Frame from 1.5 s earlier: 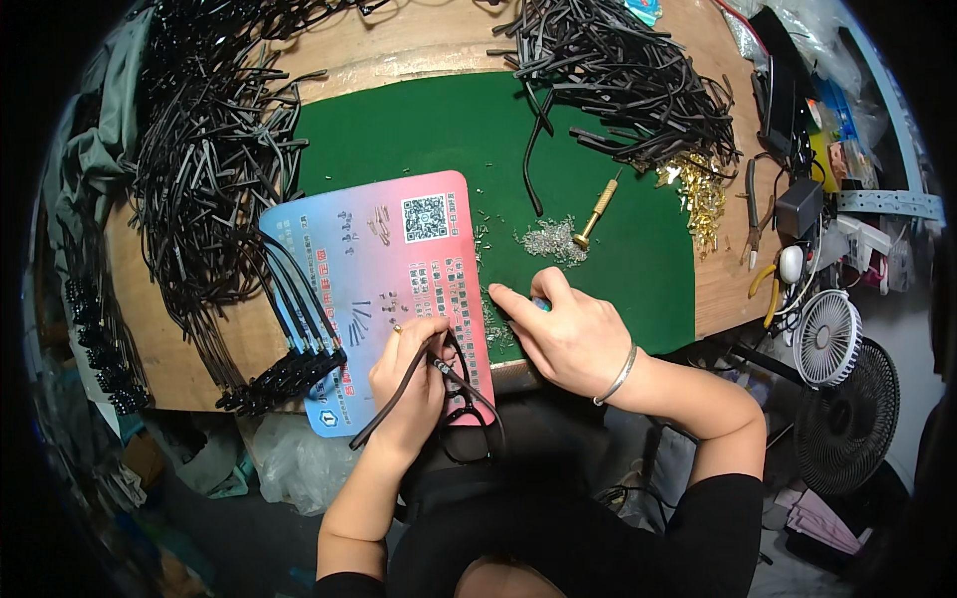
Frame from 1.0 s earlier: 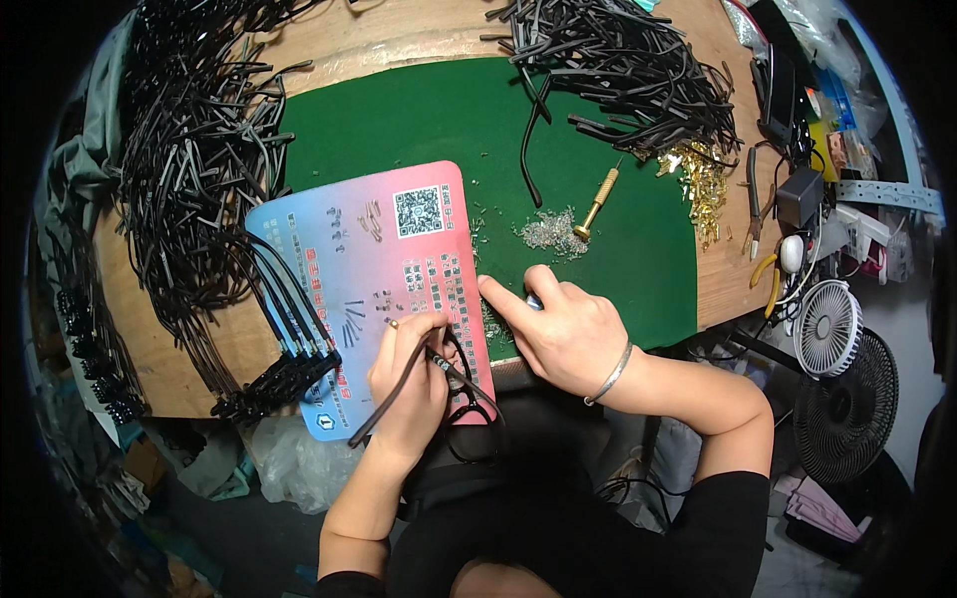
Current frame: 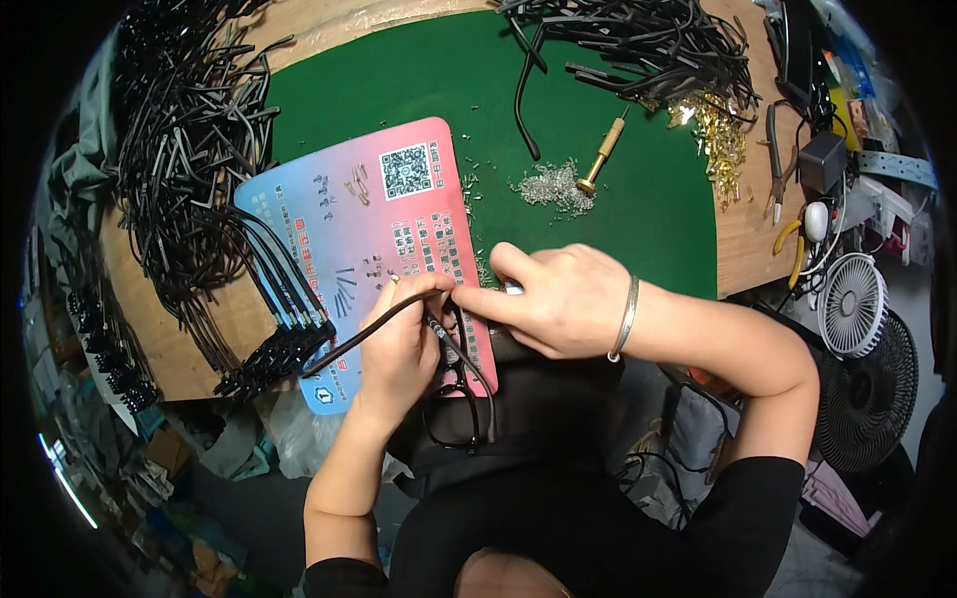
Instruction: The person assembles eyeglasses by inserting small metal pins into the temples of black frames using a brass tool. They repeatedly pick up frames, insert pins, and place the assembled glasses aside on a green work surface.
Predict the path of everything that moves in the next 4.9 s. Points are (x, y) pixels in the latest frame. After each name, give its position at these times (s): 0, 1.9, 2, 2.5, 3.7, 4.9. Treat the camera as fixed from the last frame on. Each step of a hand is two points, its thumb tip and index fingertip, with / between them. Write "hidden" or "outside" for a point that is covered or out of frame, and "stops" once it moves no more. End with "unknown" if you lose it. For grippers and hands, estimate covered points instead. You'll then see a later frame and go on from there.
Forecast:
black eyeglass frame: (452, 380) (419, 277) (410, 274) (403, 273) (431, 283) (432, 279)
black temple arm: (478, 374) (413, 454) (403, 451) (395, 439) (429, 452) (424, 441)
green-handled brass screwdriver: (513, 290) (548, 283) (542, 290) (553, 288) (533, 342) (522, 347)
left hand: (416, 307)/(443, 280) (449, 375)/(445, 369) (454, 367)/(449, 360) (447, 359)/(445, 354) (460, 367)/(455, 366) (463, 364)/(457, 365)
right hand: (509, 313)/(464, 285) (538, 308)/(506, 269) (536, 314)/(500, 273) (536, 318)/(505, 279) (530, 365)/(494, 355) (520, 362)/(481, 350)

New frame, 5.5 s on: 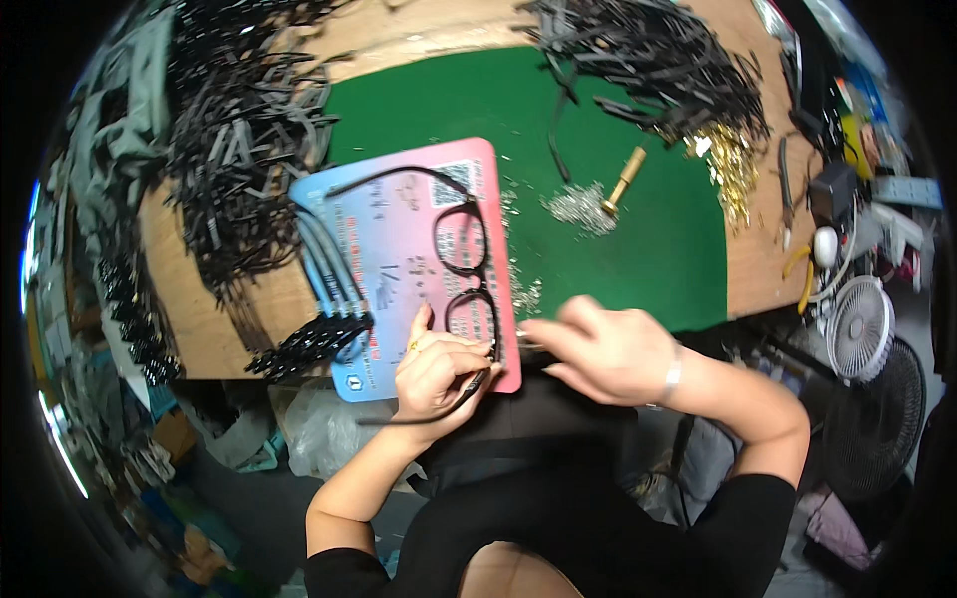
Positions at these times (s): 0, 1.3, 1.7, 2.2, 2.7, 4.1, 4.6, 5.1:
stack of assembled black eyeglasses: (311, 341) (304, 381) (156, 358) (137, 339) hidden hidden hidden hidden
green-handled brass screwdriver: (531, 344) (591, 271) (593, 270) (606, 278) (599, 286) (688, 164) (608, 310) (595, 294)
black temple arm: hidden hidden hidden hidden hidden (495, 316) (546, 358) (547, 348)
left hand: (496, 361)/(484, 365) (352, 385)/(322, 351) (171, 369)/(158, 349) (181, 345)/(165, 324) (230, 241)/(234, 249) (498, 320)/(505, 287) (552, 354)/(564, 324) (548, 351)/(561, 324)
right hand: (563, 362)/(539, 324) (593, 280)/(582, 260) (589, 277)/(583, 265) (599, 290)/(595, 273) (585, 297)/(579, 275) (672, 163)/(680, 163) (565, 310)/(568, 296) (556, 306)/(554, 291)

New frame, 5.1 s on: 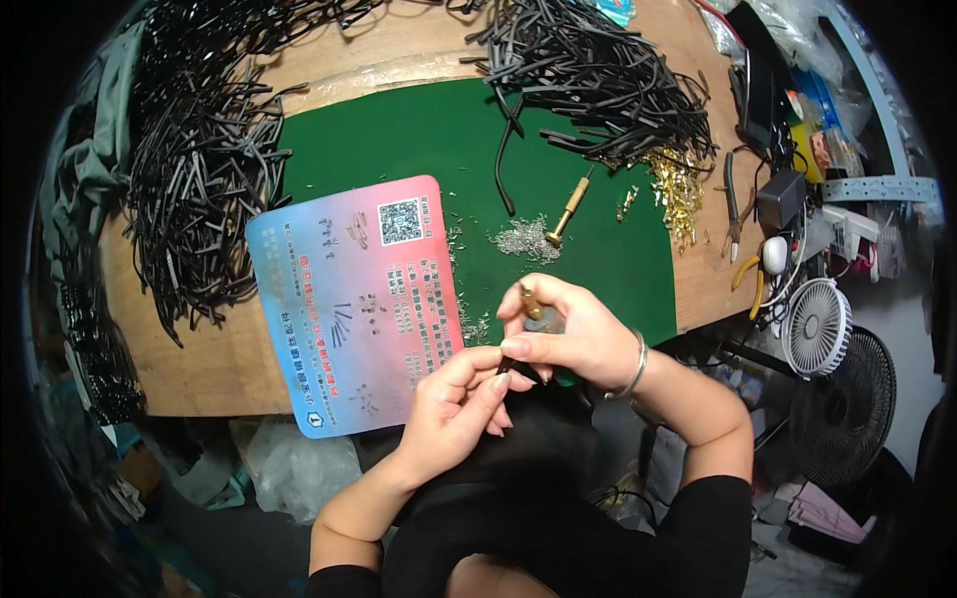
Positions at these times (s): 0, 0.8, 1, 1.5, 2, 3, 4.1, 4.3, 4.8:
green-handled brass screwdriver: (543, 323) (573, 297) (568, 296) (565, 295) (497, 358) (524, 354) (628, 219) (629, 216) (640, 220)
black temple arm: (501, 377) (451, 366) (454, 361) (446, 363) (454, 360) (454, 353) (457, 366) (435, 431) (441, 428)
black temple arm: (499, 157) (499, 157) (499, 157) (499, 157) (499, 157) (499, 157) hidden hidden (460, 359)
left hand: (502, 379)/(513, 352) (462, 356)/(469, 324) (463, 356)/(472, 325) (460, 357)/(464, 330) (460, 351)/(462, 322) (457, 344)/(462, 312) (439, 318)/(449, 322) (458, 348)/(468, 322) (472, 355)/(487, 329)
right hand: (505, 337)/(503, 322) (555, 317)/(543, 276) (551, 317)/(538, 271) (558, 312)/(533, 269) (506, 375)/(476, 347) (507, 377)/(486, 334) (606, 222)/(624, 215) (605, 222)/(623, 222) (611, 223)/(624, 226)

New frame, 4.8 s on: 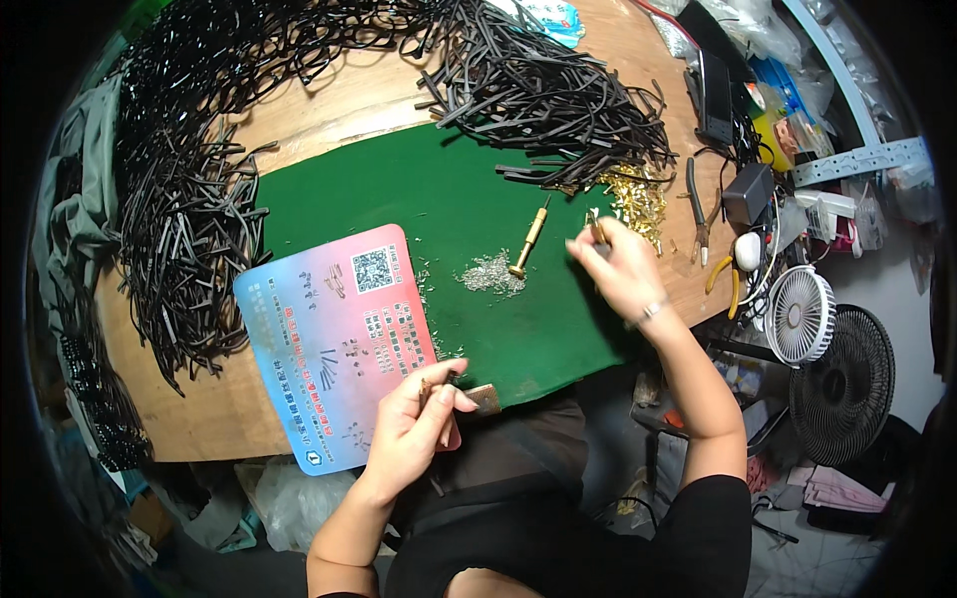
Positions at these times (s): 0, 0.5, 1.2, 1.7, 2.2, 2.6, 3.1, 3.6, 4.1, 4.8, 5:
green-handled brass screwdriver: (601, 241) (523, 358) (510, 354) (537, 354) (558, 315) (553, 317) (544, 320) (467, 374) (464, 375) (492, 393) (493, 393)
black temple arm: (426, 456) (441, 468) (453, 445) (428, 411) (430, 399) (421, 401) (416, 392) (431, 391) stops
black temple arm: (438, 392) (471, 407) (486, 401) (449, 392) (449, 386) (444, 393) (441, 392) hidden hidden hidden hidden
left hand: (448, 387)/(461, 362) (473, 404)/(486, 384) (477, 405)/(492, 370) (437, 398)/(448, 362) (437, 383)/(448, 344) (433, 393)/(442, 358) (430, 379)/(437, 350) (438, 378)/(439, 343) stops
right hand: (573, 247)/(587, 249) (485, 376)/(487, 367) (476, 380)/(475, 359) (527, 373)/(528, 336) (534, 331)/(523, 302) (539, 335)/(524, 304) (537, 333)/(513, 301) (477, 392)/(459, 365) (478, 393)/(463, 365) (471, 369)/(445, 369) (470, 371)/(446, 369)

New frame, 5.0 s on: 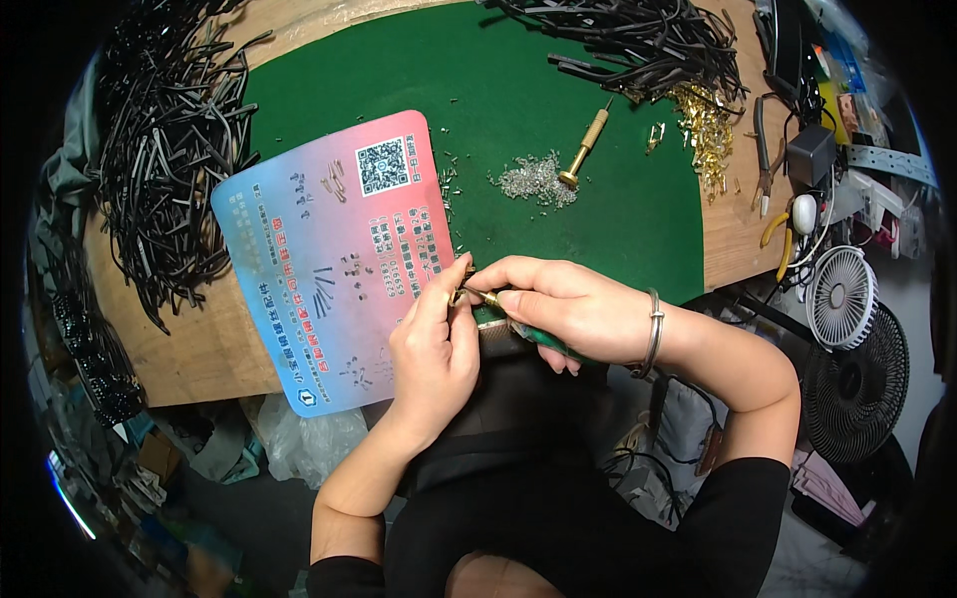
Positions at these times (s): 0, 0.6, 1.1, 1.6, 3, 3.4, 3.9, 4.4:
green-handled brass screwdriver: (529, 329) (523, 330) (527, 298) (513, 322) (439, 70) (503, 30) (515, 344) (534, 308)
black temple arm: (450, 318) (452, 315) (443, 307) (400, 328) (456, 346) (450, 350) (434, 355) (461, 368)
black temple arm: hidden hidden hidden (404, 318) (412, 337) (366, 301) (315, 299) (385, 363)
black eyeglass frame: hidden hidden hidden hidden (445, 35) (458, 42) (468, 351) (450, 365)
left hand: (457, 301)/(463, 255) (456, 301)/(461, 253) (449, 290)/(453, 249) (385, 288)/(404, 261) (441, 277)/(435, 266) (417, 279)/(404, 264) (402, 274)/(399, 267) (410, 300)/(420, 282)
right hand: (504, 299)/(472, 293) (497, 297)/(470, 297) (513, 332)/(494, 289) (505, 337)/(509, 297) (457, 75)/(462, 56) (507, 86)/(516, 65) (495, 358)/(502, 331) (529, 335)/(515, 274)

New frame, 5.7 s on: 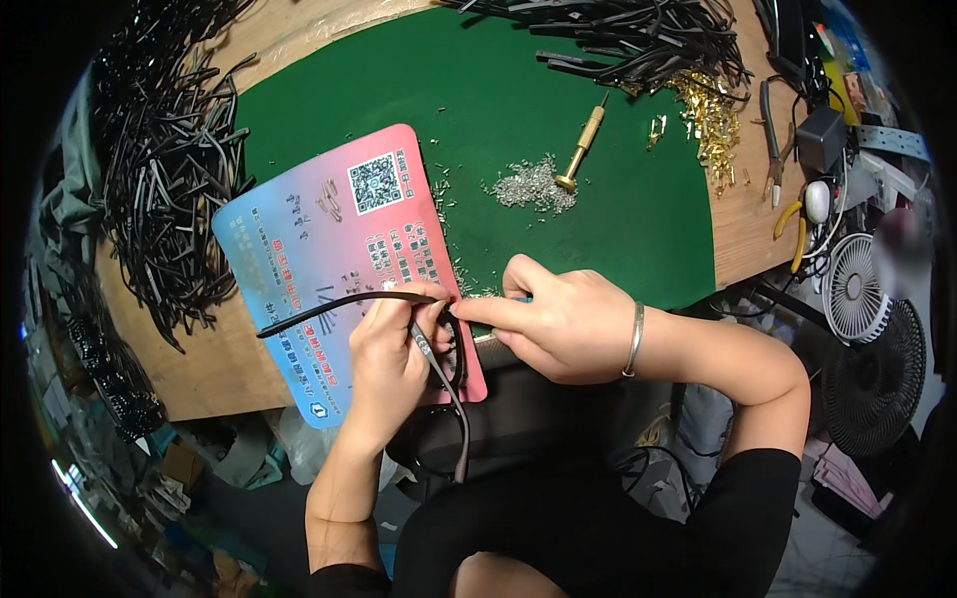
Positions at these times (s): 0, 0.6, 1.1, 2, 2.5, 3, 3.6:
green-handled brass screwdriver: (523, 299) (507, 295) (506, 291) (552, 272) (542, 284) (552, 313) (528, 345)
black temple arm: (453, 396) (466, 394) (475, 388) (354, 367) (449, 449) (433, 457) (425, 460)
black temple arm: (351, 299) (360, 319) (359, 287) (322, 252) (311, 246) (287, 233) (285, 238)
black eyeglass frame: (446, 381) (453, 400) (458, 399) (428, 307) (423, 292) stops
left hand: (437, 303)/(441, 294) (423, 315)/(439, 292) (433, 301)/(440, 289) (407, 333)/(413, 310) (475, 387)/(468, 375) (474, 371)/(462, 367) (460, 367)/(457, 367)
right hand: (509, 337)/(464, 307) (517, 314)/(465, 295) (511, 308)/(469, 284) (534, 296)/(507, 261) (539, 303)/(500, 271) (537, 332)/(502, 307) (523, 374)/(487, 364)

